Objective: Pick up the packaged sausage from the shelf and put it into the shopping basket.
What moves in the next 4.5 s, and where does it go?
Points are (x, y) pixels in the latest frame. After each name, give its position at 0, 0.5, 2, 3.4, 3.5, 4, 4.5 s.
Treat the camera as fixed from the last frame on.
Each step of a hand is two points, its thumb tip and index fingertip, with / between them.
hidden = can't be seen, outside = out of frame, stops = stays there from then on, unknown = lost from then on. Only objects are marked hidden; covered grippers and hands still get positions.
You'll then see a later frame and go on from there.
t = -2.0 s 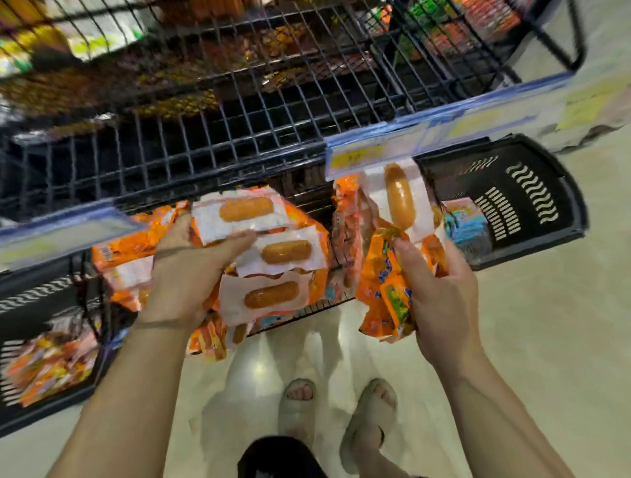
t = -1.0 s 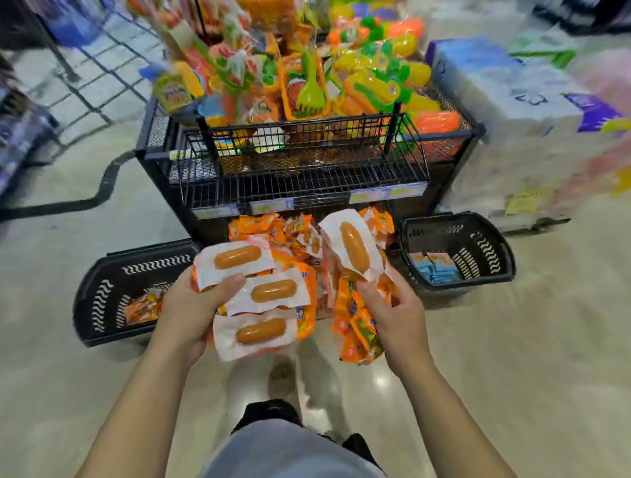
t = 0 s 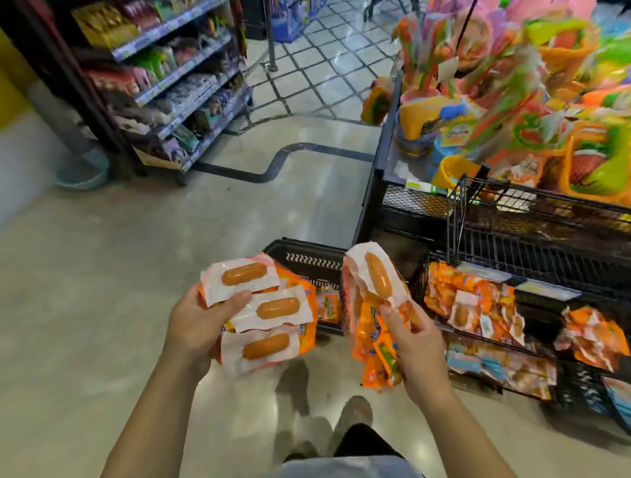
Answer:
orange and white sausage bundle with three sausages showing: (261, 312) (266, 224) (288, 297) (292, 301) stops
long orange and white sausage bundle: (376, 310) (337, 235) (315, 297) (322, 303) stops
left hand: (250, 294)/(237, 278) (258, 215)/(246, 210) (291, 299)/(280, 291) (274, 205)/(268, 198) (283, 203)/(278, 193) (387, 293)/(375, 271) (544, 418)/(520, 380)
right hand: (382, 308)/(385, 290) (341, 226)/(346, 222) (309, 304)/(324, 288) (308, 220)/(328, 206) (316, 224)/(338, 211) (438, 338)/(461, 327) outside

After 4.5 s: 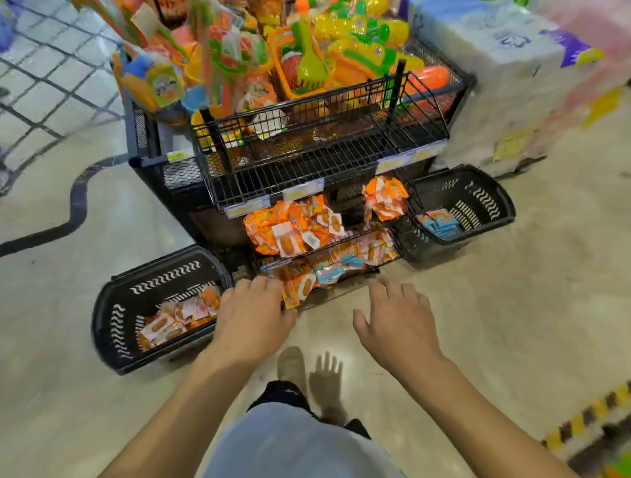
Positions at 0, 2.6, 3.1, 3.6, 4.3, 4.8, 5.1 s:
orange sausage bundle with white barcode tag: (289, 229) hidden hidden (303, 230) (322, 264) (246, 279) (125, 333)
orange and clear sausage bundle with printed label: (385, 197) (351, 200) (351, 201) (351, 202) (392, 227) (336, 230) (236, 244)
right hand: (357, 315)/(373, 292) (347, 208)/(354, 195) (347, 209)/(354, 196) (347, 204)/(352, 192) (398, 225)/(395, 213) (346, 231)/(337, 205) (222, 249)/(225, 215)

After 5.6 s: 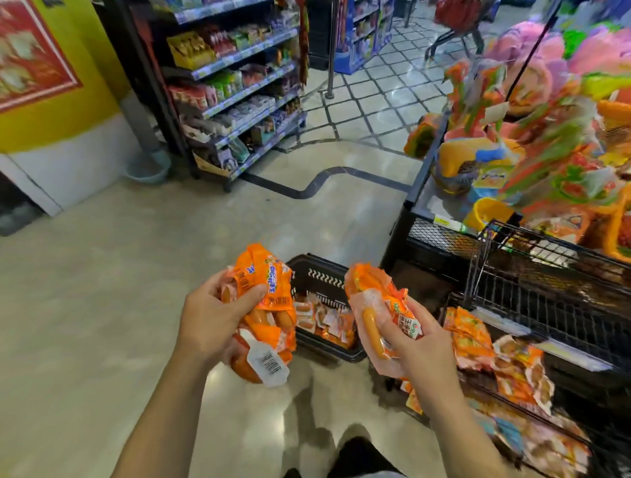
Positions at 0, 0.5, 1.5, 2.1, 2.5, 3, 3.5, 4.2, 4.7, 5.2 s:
orange sausage bundle with white barcode tag: (260, 310) (267, 244) (306, 285) (302, 312) stops
orange and clear sausage bundle with printed label: (381, 315) (335, 250) (336, 297) (329, 317) stops
left hand: (265, 290)/(251, 274) (271, 223)/(260, 218) (312, 278)/(309, 270) (309, 309)/(302, 300) (298, 301)/(295, 295) (281, 246)/(275, 243) (292, 215)/(290, 213) (394, 386)/(390, 364) (458, 407)/(452, 381) (483, 384)/(469, 368)
right hand: (378, 316)/(390, 295) (332, 235)/(343, 230) (328, 288)/(341, 290) (312, 328)/(328, 313) (319, 307)/(332, 302) (320, 267)/(336, 265) (329, 238)/(351, 234) (462, 467)/(499, 469) outside (539, 422)/(565, 421)

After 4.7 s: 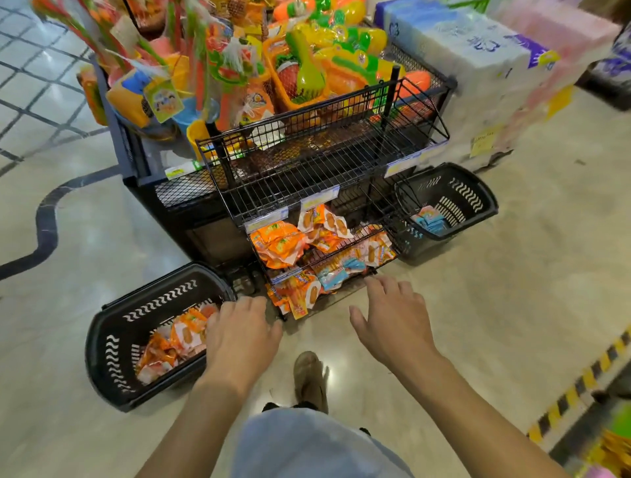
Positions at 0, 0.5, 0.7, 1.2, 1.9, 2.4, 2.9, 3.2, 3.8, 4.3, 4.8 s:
flat orange sausage bundle with green print: (279, 243) (279, 243) (279, 243) (279, 243) (278, 234) (278, 236) (283, 234) (300, 238) (295, 289) (130, 399) outside
orange sausage bundle in red netting: (325, 228) (325, 228) (325, 228) (325, 228) (317, 226) (315, 225) (323, 223) (340, 231) (367, 264) (270, 304) (138, 378)
left hand: (279, 314)/(266, 299) (295, 270)/(283, 268) (295, 270)/(284, 268) (301, 244)/(266, 235) (298, 241)/(281, 230) (297, 251)/(280, 230) (289, 233)/(279, 227) (301, 237)/(295, 229) (300, 294)/(271, 280) (123, 419)/(76, 404) outside
right hand: (349, 302)/(365, 277) (335, 259)/(346, 241) (334, 258)/(344, 245) (311, 234)/(330, 213) (314, 230)/(330, 217) (313, 245)/(318, 213) (324, 232)/(324, 215) (338, 240)/(339, 224) (372, 278)/(370, 250) (274, 330)/(266, 289) (115, 424)/(106, 379)

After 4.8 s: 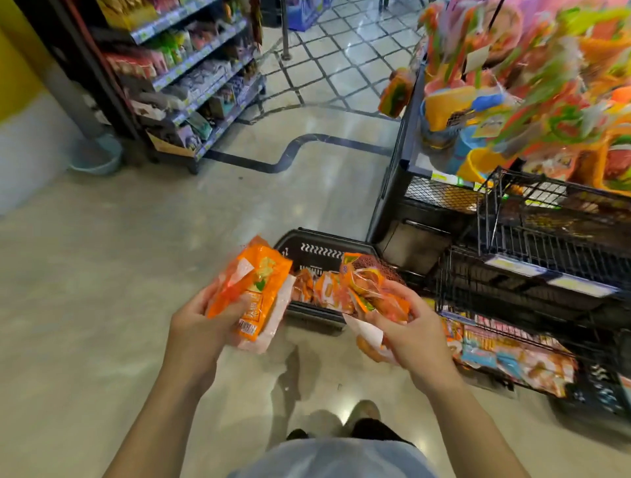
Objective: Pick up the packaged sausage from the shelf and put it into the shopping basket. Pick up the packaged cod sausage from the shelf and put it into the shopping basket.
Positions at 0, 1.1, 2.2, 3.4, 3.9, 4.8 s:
flat orange sausage bundle with green print: (254, 292) (297, 238) (304, 285) stops
orange sausage bundle in red netting: (375, 301) (351, 258) (336, 292) stops
left hand: (247, 299)/(234, 274) (298, 231)/(290, 225) (309, 288)/(302, 277) (302, 223)/(297, 217) (456, 366)/(442, 345) (536, 382)/(520, 365)
right hand: (368, 318)/(379, 286) (343, 249)/(356, 239) (327, 291)/(340, 281) (362, 251)/(380, 246) (550, 433)/(567, 416) (607, 413)/(613, 409)

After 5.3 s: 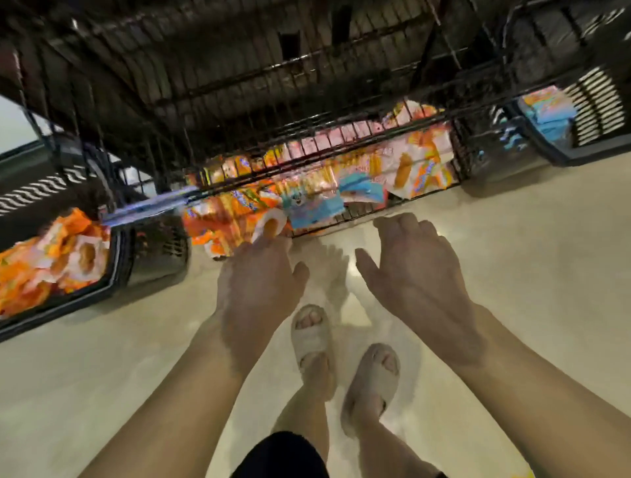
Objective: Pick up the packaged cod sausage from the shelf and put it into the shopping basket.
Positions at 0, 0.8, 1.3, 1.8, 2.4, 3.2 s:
pink and blue cod sausage packet: (311, 189) (310, 183) (301, 186) (305, 204) outside hidden
pink and blue cod sausage packet: (359, 172) (352, 162) (359, 168) (390, 204) outside hidden
left hand: (303, 259)/(288, 241) (311, 190)/(285, 187) (300, 181)/(294, 189) (304, 208)/(297, 208) unknown
right hand: (359, 249)/(379, 225) (342, 168)/(360, 170) (367, 173)/(371, 177) (396, 224)/(396, 213) unknown

